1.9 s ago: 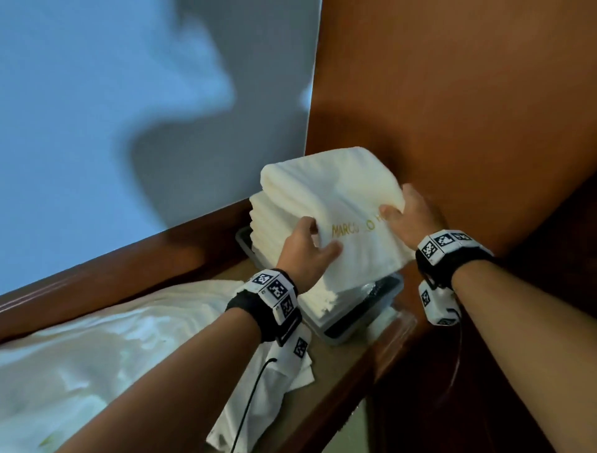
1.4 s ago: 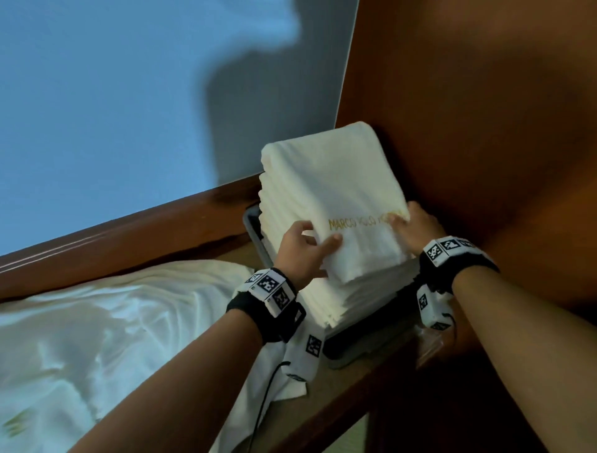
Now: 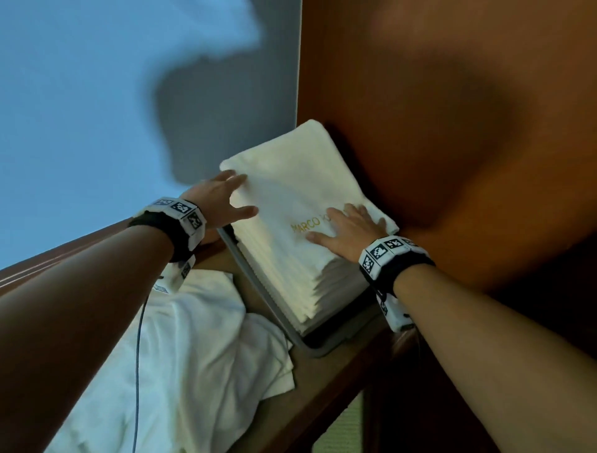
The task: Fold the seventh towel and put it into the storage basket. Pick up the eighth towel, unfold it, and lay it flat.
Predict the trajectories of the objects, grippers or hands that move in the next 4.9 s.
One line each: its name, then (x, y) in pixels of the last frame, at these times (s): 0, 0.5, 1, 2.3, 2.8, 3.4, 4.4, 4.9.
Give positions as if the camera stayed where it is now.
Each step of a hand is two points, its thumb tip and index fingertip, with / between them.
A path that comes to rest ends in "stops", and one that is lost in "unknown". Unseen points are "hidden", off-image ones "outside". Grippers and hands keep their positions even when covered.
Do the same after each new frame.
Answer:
left hand: (257, 208)/(243, 176) outside outside unknown
right hand: (307, 235)/(327, 212) (171, 348)/(187, 339) outside unknown

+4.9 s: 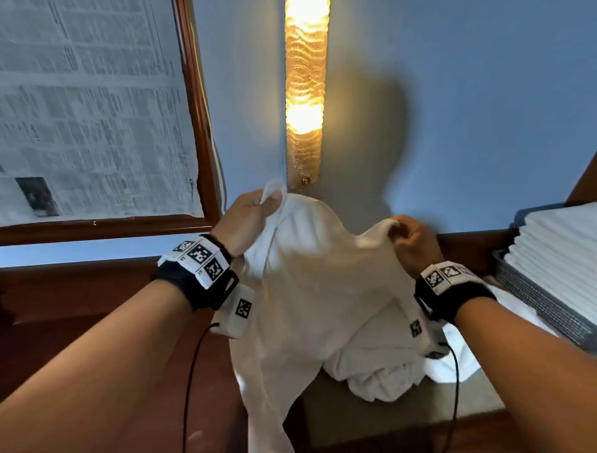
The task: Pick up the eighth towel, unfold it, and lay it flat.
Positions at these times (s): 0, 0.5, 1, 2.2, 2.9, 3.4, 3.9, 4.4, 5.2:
white hotel towel with gold lettering: (308, 290) (225, 352) (126, 439) outside outside hidden hidden hidden hidden
left hand: (284, 191)/(288, 218) (233, 213)/(247, 235) (102, 275)/(138, 306) outside unknown
right hand: (388, 233)/(382, 233) (272, 249)/(283, 250) (299, 317)/(274, 310) outside outside unknown

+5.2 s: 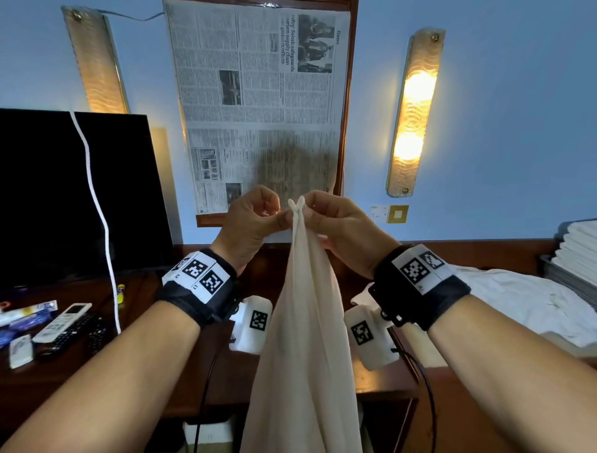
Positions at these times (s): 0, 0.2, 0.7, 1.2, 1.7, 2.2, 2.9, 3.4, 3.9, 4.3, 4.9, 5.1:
white hotel towel with gold lettering: (306, 350) (307, 359) (318, 377) (330, 358) (321, 345) (301, 356) (289, 367) (275, 359) (295, 373) (315, 348) (385, 351) (385, 370)
left hand: (303, 209)/(281, 208) (301, 216)/(291, 237) (306, 235)/(311, 246) (322, 246)/(311, 263) (285, 237)/(283, 251) (236, 223)/(238, 238) (301, 249)/(293, 265) (248, 219)/(223, 235) (320, 271)/(318, 286) (306, 263)/(303, 274) (339, 307)/(331, 323) (369, 290)/(359, 304)
right hand: (297, 212)/(290, 221) (303, 219)/(305, 229) (310, 237)/(316, 240) (326, 243)/(333, 250) (344, 343)/(346, 345) (412, 375)/(416, 377) (304, 305)/(301, 306) (398, 441)/(398, 447) (324, 305)/(323, 285) (321, 246)/(318, 254) (386, 236)/(383, 235) (376, 311)/(371, 308)

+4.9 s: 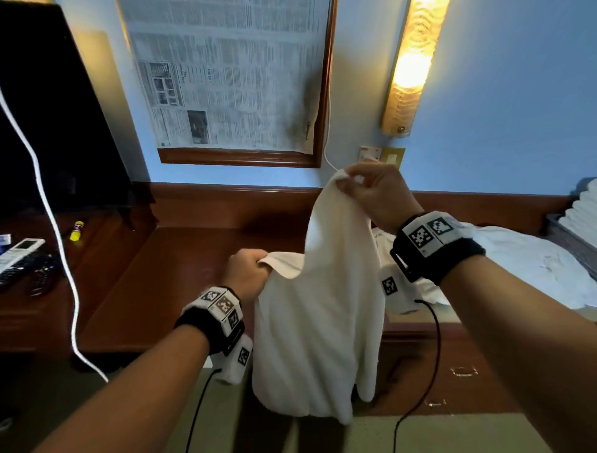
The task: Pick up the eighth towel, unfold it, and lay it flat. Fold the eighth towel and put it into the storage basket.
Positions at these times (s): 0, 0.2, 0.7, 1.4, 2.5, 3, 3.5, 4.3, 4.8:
white hotel towel with gold lettering: (319, 313) (316, 334) (281, 299) (228, 307) (207, 359) (236, 282) (254, 274) (247, 276) (246, 278)
left hand: (278, 261)/(270, 277) (311, 243)/(300, 258) (240, 271)/(240, 273) (124, 267)/(128, 262) (60, 298)/(60, 311) unknown
right hand: (338, 179)/(333, 177) (317, 268)/(313, 264) (286, 192)/(281, 193) (313, 217)/(315, 227) (367, 308)/(366, 307) (359, 231)/(359, 223) (313, 248)/(320, 244) (296, 290)/(306, 277) (295, 281)/(305, 269)

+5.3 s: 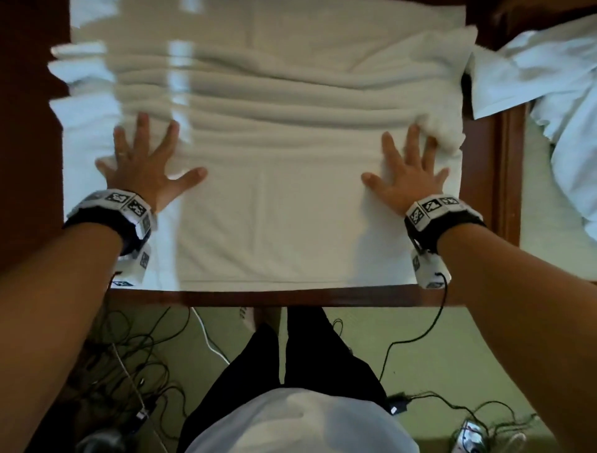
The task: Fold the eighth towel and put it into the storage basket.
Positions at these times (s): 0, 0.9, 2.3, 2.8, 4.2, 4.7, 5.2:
white hotel towel with gold lettering: (266, 149) (261, 170) (267, 173) (266, 148) (269, 181) stops
left hand: (209, 176)/(180, 129) (162, 307)/(121, 260) (57, 180)/(67, 199) (120, 155)/(109, 116) (226, 258)/(225, 214) (151, 187)/(142, 175) (181, 76)/(173, 34)
right hand: (364, 178)/(384, 139) (385, 293)/(410, 253) (470, 188)/(452, 191) (419, 155)/(423, 127) (316, 249)/(326, 209) (335, 212)/(339, 196) (394, 76)/(395, 47)

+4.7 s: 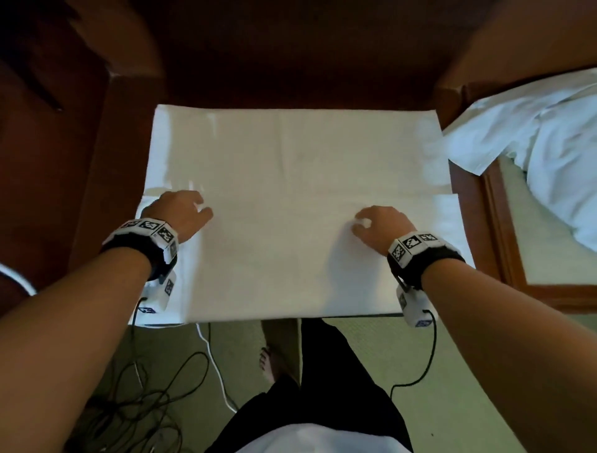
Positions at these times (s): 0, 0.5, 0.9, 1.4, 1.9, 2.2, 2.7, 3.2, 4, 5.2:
white hotel towel with gold lettering: (298, 210) (298, 210) (304, 198) (309, 188) (296, 239) (301, 245) (296, 249) (296, 249) (296, 249) (408, 160)
left hand: (211, 208)/(202, 203) (233, 136)/(228, 110) (226, 120)/(221, 113) (199, 132)/(187, 127) (208, 292)/(208, 267) (207, 304)/(223, 268) (188, 302)/(202, 263) (212, 286)/(206, 261) (276, 271)/(261, 236) (281, 266)/(278, 253)
right hand: (355, 225)/(356, 214) (389, 128)/(386, 109) (392, 120)/(397, 113) (429, 116)/(433, 120) (434, 295)/(425, 267) (442, 296)/(428, 264) (435, 304)/(423, 266) (350, 285)/(347, 266) (358, 264)/(367, 232) (554, 61)/(568, 49)

